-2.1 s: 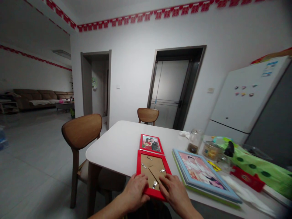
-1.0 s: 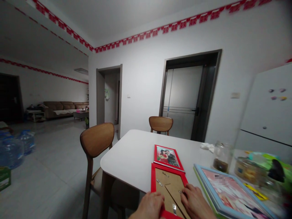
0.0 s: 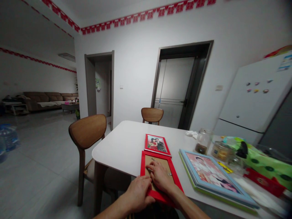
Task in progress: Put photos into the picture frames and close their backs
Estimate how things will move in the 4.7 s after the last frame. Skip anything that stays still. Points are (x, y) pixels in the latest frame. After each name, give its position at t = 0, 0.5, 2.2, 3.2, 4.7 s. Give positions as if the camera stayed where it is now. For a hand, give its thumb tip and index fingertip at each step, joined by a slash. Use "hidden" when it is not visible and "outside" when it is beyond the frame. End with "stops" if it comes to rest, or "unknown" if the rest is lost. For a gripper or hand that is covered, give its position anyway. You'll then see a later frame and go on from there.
red picture frame with purple wedding photo: (160, 175) (157, 179) (216, 169) (208, 170) (208, 170)
red picture frame for red-dress couple photo: (157, 144) (157, 144) (157, 144) (158, 147) (154, 169)
left hand: (155, 202)/(154, 187) (155, 209)/(153, 190) (203, 179)/(197, 165) (158, 171)/(156, 159) (145, 186)/(141, 170)
right hand: (151, 170)/(146, 168) (155, 158)/(156, 161) (232, 172)/(228, 169) (163, 161)/(157, 154) (161, 181)/(158, 173)

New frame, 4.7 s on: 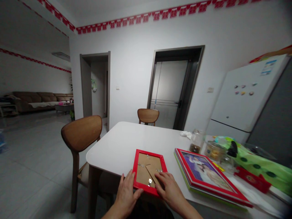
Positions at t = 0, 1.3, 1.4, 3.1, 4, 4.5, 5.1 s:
brown backing board with stand: (150, 170) (147, 172) (147, 171) (146, 167) (145, 162) (122, 156) (116, 160)
left hand: (141, 189)/(137, 172) (145, 198)/(144, 177) (145, 199)/(143, 178) (146, 193)/(143, 171) (141, 163)/(141, 160) (117, 155)/(119, 155) (112, 159)/(110, 151)
right hand: (157, 183)/(154, 174) (158, 168)/(156, 170) (154, 166)/(152, 167) (152, 171)/(150, 166) (150, 165)/(149, 159) (158, 171)/(158, 165) (170, 169)/(169, 166)

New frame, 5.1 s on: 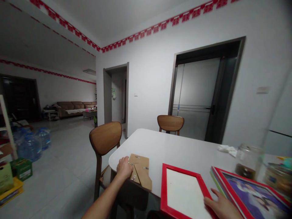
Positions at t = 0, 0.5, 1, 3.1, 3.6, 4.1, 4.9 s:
red picture frame for red-dress couple photo: (185, 193) (184, 185) (187, 195) (184, 189) (187, 198) (185, 199) (184, 197)
photo of couple in red dress and dark suit: (184, 192) (183, 180) (160, 177) (186, 189) (189, 196) (186, 195) (186, 194)
left hand: (134, 168)/(132, 159) (214, 216)/(197, 182) (151, 176)/(151, 164) outside/(177, 199) outside/(176, 197) outside/(175, 198) outside/(178, 213)
right hand: (207, 194)/(205, 189) (195, 182)/(195, 175) (206, 195)/(208, 188) (201, 190)/(195, 188) (204, 191)/(196, 187) (198, 189)/(196, 192) (196, 189)/(196, 188)

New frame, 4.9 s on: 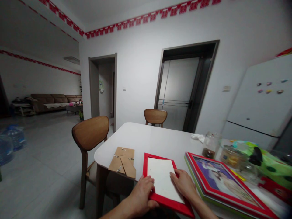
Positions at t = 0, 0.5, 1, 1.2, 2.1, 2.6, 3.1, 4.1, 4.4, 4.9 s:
red picture frame for red-dress couple photo: (163, 179) (159, 176) (161, 179) (161, 179) (161, 181) (161, 181) (158, 176) (158, 177) stops
brown backing board with stand: (123, 161) (123, 161) (123, 161) (124, 161) (146, 161) (160, 176) (158, 174) (158, 176) stops
photo of couple in red dress and dark suit: (163, 178) (159, 175) (161, 177) (159, 182) (159, 182) hidden hidden hidden hidden hidden
left hand: (158, 212)/(156, 194) (157, 209)/(156, 194) (152, 206)/(152, 189) (129, 182)/(133, 165) (140, 171)/(145, 165) (159, 192)/(161, 185) (155, 203)/(154, 183) (152, 200)/(152, 184) stops
right hand: (172, 172)/(173, 171) (170, 171)/(171, 173) (172, 174)/(169, 172) (170, 175)/(169, 172) (154, 171)/(153, 162) (171, 188)/(167, 177) (163, 190)/(158, 185) (168, 175)/(168, 180) (166, 178)/(168, 184) (168, 179)/(167, 183)

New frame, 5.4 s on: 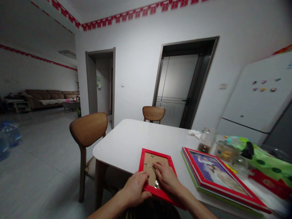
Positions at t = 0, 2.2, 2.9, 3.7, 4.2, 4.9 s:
red picture frame with purple wedding photo: (216, 174) (216, 174) (216, 174) (174, 158) (163, 140) (163, 140)
red picture frame for red-dress couple photo: (158, 174) (155, 163) (228, 168) (170, 146) (163, 141) (163, 141)
brown backing board with stand: (157, 172) (154, 162) hidden hidden hidden hidden
photo of couple in red dress and dark suit: hidden hidden (234, 167) (172, 144) (165, 140) (165, 140)
green picture frame: (214, 196) (214, 196) (214, 196) (170, 164) (162, 155) (162, 155)
left hand: (151, 196)/(151, 181) (160, 179)/(162, 173) (205, 175)/(200, 166) (158, 158)/(158, 149) (149, 144)/(145, 136) (169, 121)/(173, 130)
right hand: (157, 169)/(153, 164) (175, 156)/(173, 155) (242, 171)/(236, 165) (180, 153)/(175, 153) (173, 138)/(176, 133) (182, 127)/(175, 132)

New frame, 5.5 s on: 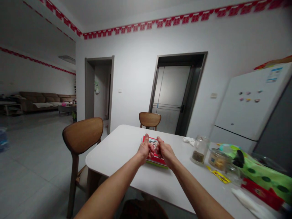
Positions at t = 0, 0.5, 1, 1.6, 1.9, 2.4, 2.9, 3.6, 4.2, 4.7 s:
red picture frame for red-dress couple photo: (154, 149) (155, 156) (162, 189) (157, 191) (157, 191) (156, 191) stops
brown backing board with stand: hidden hidden (162, 189) (158, 191) (157, 190) (156, 190) (156, 190) stops
photo of couple in red dress and dark suit: (154, 148) (156, 154) hidden hidden hidden hidden hidden hidden hidden hidden
left hand: (146, 134)/(152, 150) (150, 156)/(151, 158) (171, 210)/(176, 201) outside/(174, 212) (147, 191)/(144, 173) (142, 187)/(145, 175) (143, 186)/(143, 174) (143, 183)/(143, 173) stops
right hand: (157, 138)/(157, 151) (152, 169)/(148, 162) (181, 178)/(172, 169) (173, 190)/(168, 181) (173, 191)/(167, 184) (169, 185)/(168, 186) (153, 169)/(152, 170) (143, 175)/(143, 177) (156, 207)/(152, 206) (160, 195)/(157, 183)

